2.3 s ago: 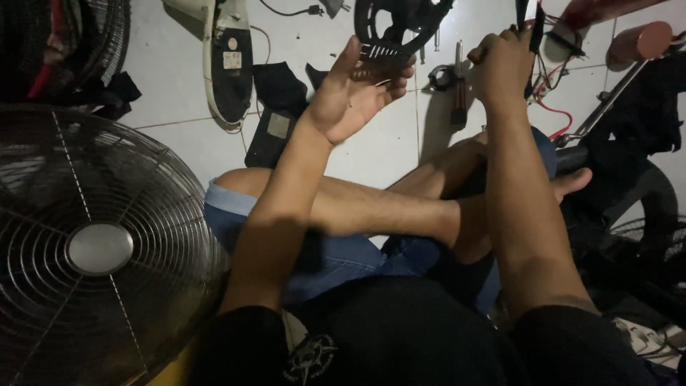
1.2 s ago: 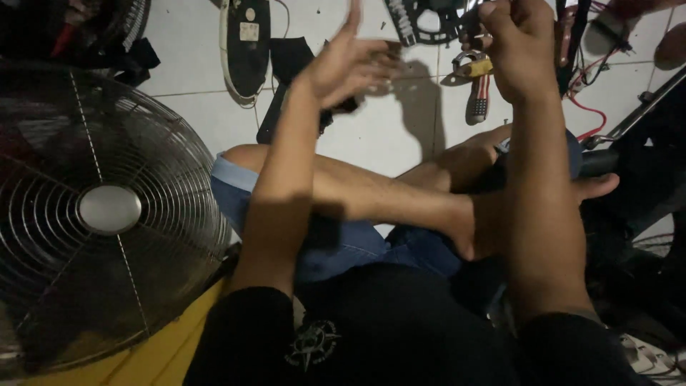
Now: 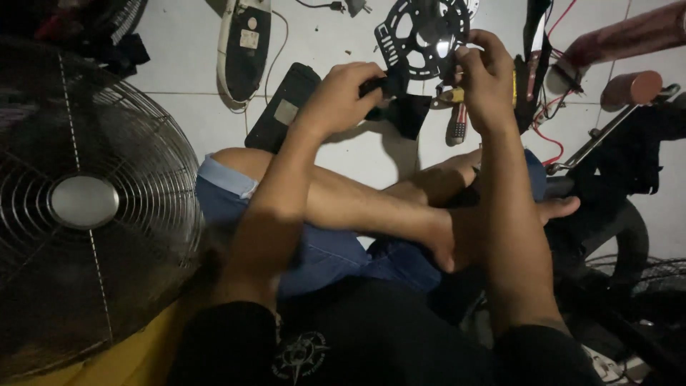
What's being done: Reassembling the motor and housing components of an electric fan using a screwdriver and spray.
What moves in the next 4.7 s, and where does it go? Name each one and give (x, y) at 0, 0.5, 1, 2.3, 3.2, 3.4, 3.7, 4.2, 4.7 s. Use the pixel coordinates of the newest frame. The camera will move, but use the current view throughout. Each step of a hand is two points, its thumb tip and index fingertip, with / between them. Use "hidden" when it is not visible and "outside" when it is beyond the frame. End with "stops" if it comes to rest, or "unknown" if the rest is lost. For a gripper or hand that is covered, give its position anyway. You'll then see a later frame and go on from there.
black cloth rag: (403, 107) (364, 101) (377, 92) (350, 65) (369, 60) (367, 59) (361, 54) (379, 75) (385, 85)
left hand: (376, 95)/(383, 86) (381, 69)/(364, 26) (395, 84)/(389, 75) (361, 46)/(344, 25) (365, 47)/(381, 35) (367, 47)/(382, 35) (362, 43)/(362, 26) (385, 54)/(372, 27) (379, 72)/(381, 54)
right hand: (464, 54)/(462, 35) (452, 57)/(449, 35) (460, 48)/(458, 27) (459, 47)/(454, 25) (461, 48)/(458, 20) (462, 49)/(459, 19) (463, 48)/(459, 18) (454, 49)/(451, 17) (461, 49)/(459, 23)

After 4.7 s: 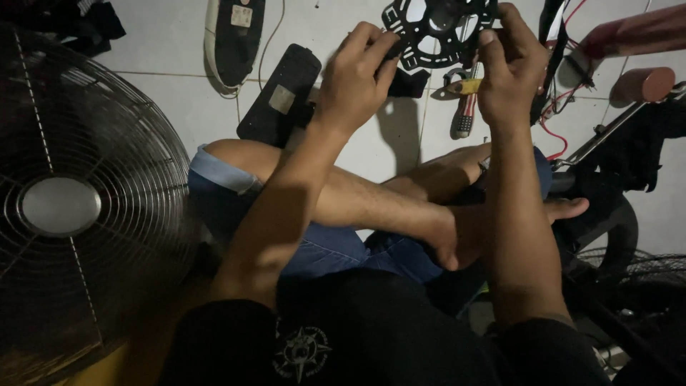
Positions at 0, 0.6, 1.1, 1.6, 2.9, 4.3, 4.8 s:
black perforated motor housing cover: (439, 26) (443, 24) (441, 23) (449, 23) (447, 19) (451, 51) (447, 54)
black cloth rag: (405, 77) (394, 75) (400, 70) (389, 54) (390, 50) (412, 51) (412, 50)
left hand: (392, 58)/(396, 38) (402, 65)/(406, 46) (411, 73)/(413, 53) (370, 21)/outside (376, 17)/outside (413, 58)/(414, 23) (418, 60)/(416, 27)
right hand: (484, 37)/(484, 6) (490, 34)/outside (488, 32)/outside (496, 28)/outside (477, 36)/(480, 8) (411, 90)/outside (419, 84)/outside

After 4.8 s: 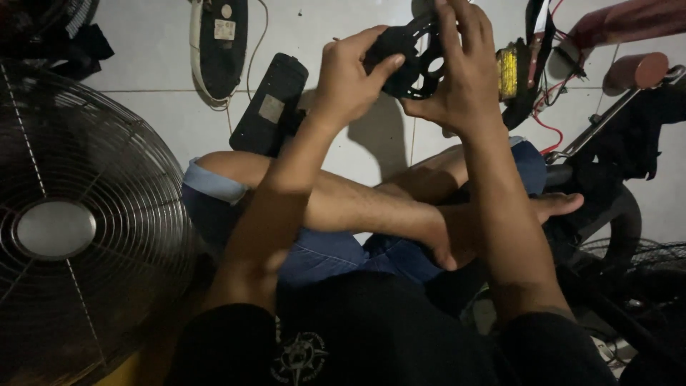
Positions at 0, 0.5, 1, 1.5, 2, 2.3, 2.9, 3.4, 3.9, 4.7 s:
black perforated motor housing cover: (422, 58) (425, 53) (422, 51) (431, 36) (431, 36) (431, 36) (383, 25) (328, 52) (322, 53) (333, 73)
black cloth rag: (392, 54) (378, 45) (389, 56) (399, 66) (381, 74) (391, 70) (380, 70) (380, 69) (380, 68) (380, 63)
red spray can: (626, 21) (626, 21) (626, 21) (613, 28) (670, 19) outside (504, 97) (426, 120) (414, 126) (419, 131)
left hand: (398, 63)/(394, 31) (356, 28)/(363, 23) (387, 56)/(386, 60) (374, 59)/(378, 44) (356, 87)/(347, 91) (379, 55)/(371, 45) (352, 11)/(350, 2) (304, 16)/(302, 17) (312, 14)/(305, 18) (332, 37)/(326, 35)
right hand: (402, 86)/(436, 3) (401, 93)/outside (390, 91)/outside (654, 0)/outside outside outside (495, 91)/(539, 32) (419, 108)/(432, 48) (412, 111)/(421, 51) (406, 105)/(410, 46)

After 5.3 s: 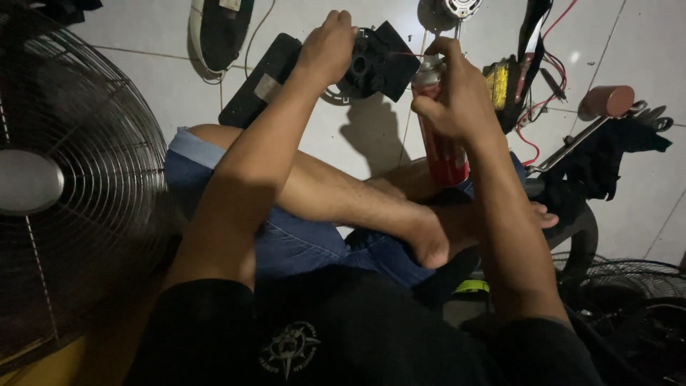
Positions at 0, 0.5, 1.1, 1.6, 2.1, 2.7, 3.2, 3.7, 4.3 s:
black perforated motor housing cover: (360, 62) (361, 51) (365, 46) (366, 47) (395, 51) (423, 39) (407, 31) (403, 38) (439, 36)
black cloth rag: (394, 62) (390, 64) (389, 69) (387, 67) (408, 62) (421, 65) (420, 66) (411, 66) (394, 55)
red spray can: (441, 127) (440, 128) (436, 123) (435, 123) (586, 45) (638, 42) (641, 35) (644, 26) (644, 26)
left hand: (352, 30)/(344, 29) (351, 19)/(345, 1) (352, 15)/(350, 0) (350, 16)/outside (363, 21)/(360, 25) (370, 17)/(365, 23) (367, 2)/(366, 3) (357, 8)/(356, 12) (376, 48)/(375, 59)
right hand: (424, 99)/(433, 50) (420, 105)/(425, 56) (422, 102)/(432, 51) (420, 102)/(432, 50) (656, 3)/outside outside unknown

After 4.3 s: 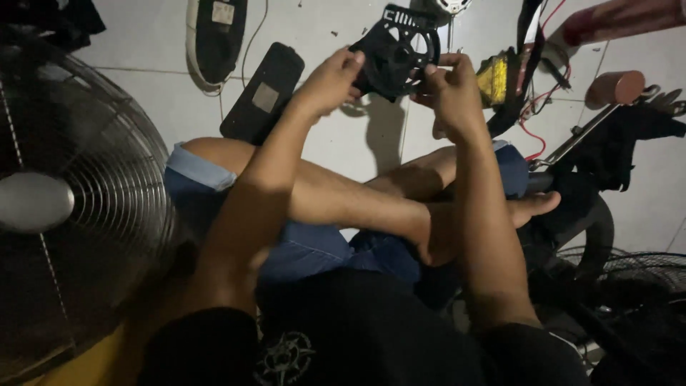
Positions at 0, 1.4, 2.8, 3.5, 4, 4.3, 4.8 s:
black perforated motor housing cover: (409, 49) (408, 53) (422, 41) (422, 42) (424, 42) (414, 47) (426, 40)
black cloth rag: (377, 62) (385, 54) (379, 38) (386, 32) (392, 30) (391, 41) (382, 21)
left hand: (359, 57)/(360, 67) (378, 27)/(378, 38) (366, 34)/(369, 41) (379, 35)/(380, 11) (384, 41)/(394, 12) (383, 21)/(374, 30) (359, 13)/outside
right hand: (433, 68)/(438, 62) (378, 106)/(429, 9) (398, 89)/outside (408, 95)/outside (409, 94)/outside (397, 105)/outside (407, 95)/outside

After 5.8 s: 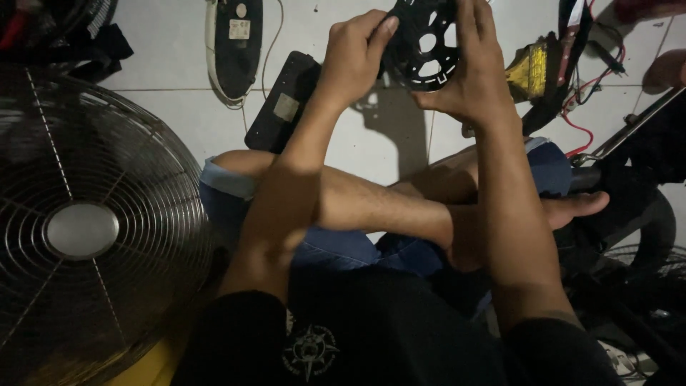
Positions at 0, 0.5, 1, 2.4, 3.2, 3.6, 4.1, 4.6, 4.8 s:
black perforated motor housing cover: (427, 43) (453, 27) (441, 32) (430, 42) (425, 43) (432, 41) (426, 48) (430, 40) (430, 42)
black cloth rag: (401, 34) (383, 23) (405, 27) (403, 33) (398, 34) (399, 38) (400, 30) (374, 18) (391, 14)
left hand: (392, 24)/(393, 28) (353, 6)/outside (376, 33)/(391, 8) (383, 50)/(385, 38) (378, 51)/(386, 31) (388, 47)/(394, 26) (387, 43)/(384, 46) (365, 19)/outside (376, 25)/(391, 11)
right hand: (413, 93)/outside (420, 70)/outside (407, 84)/outside (411, 94)/outside (416, 95)/outside (421, 95)/outside (421, 98)/outside (420, 89)/outside (418, 92)/outside

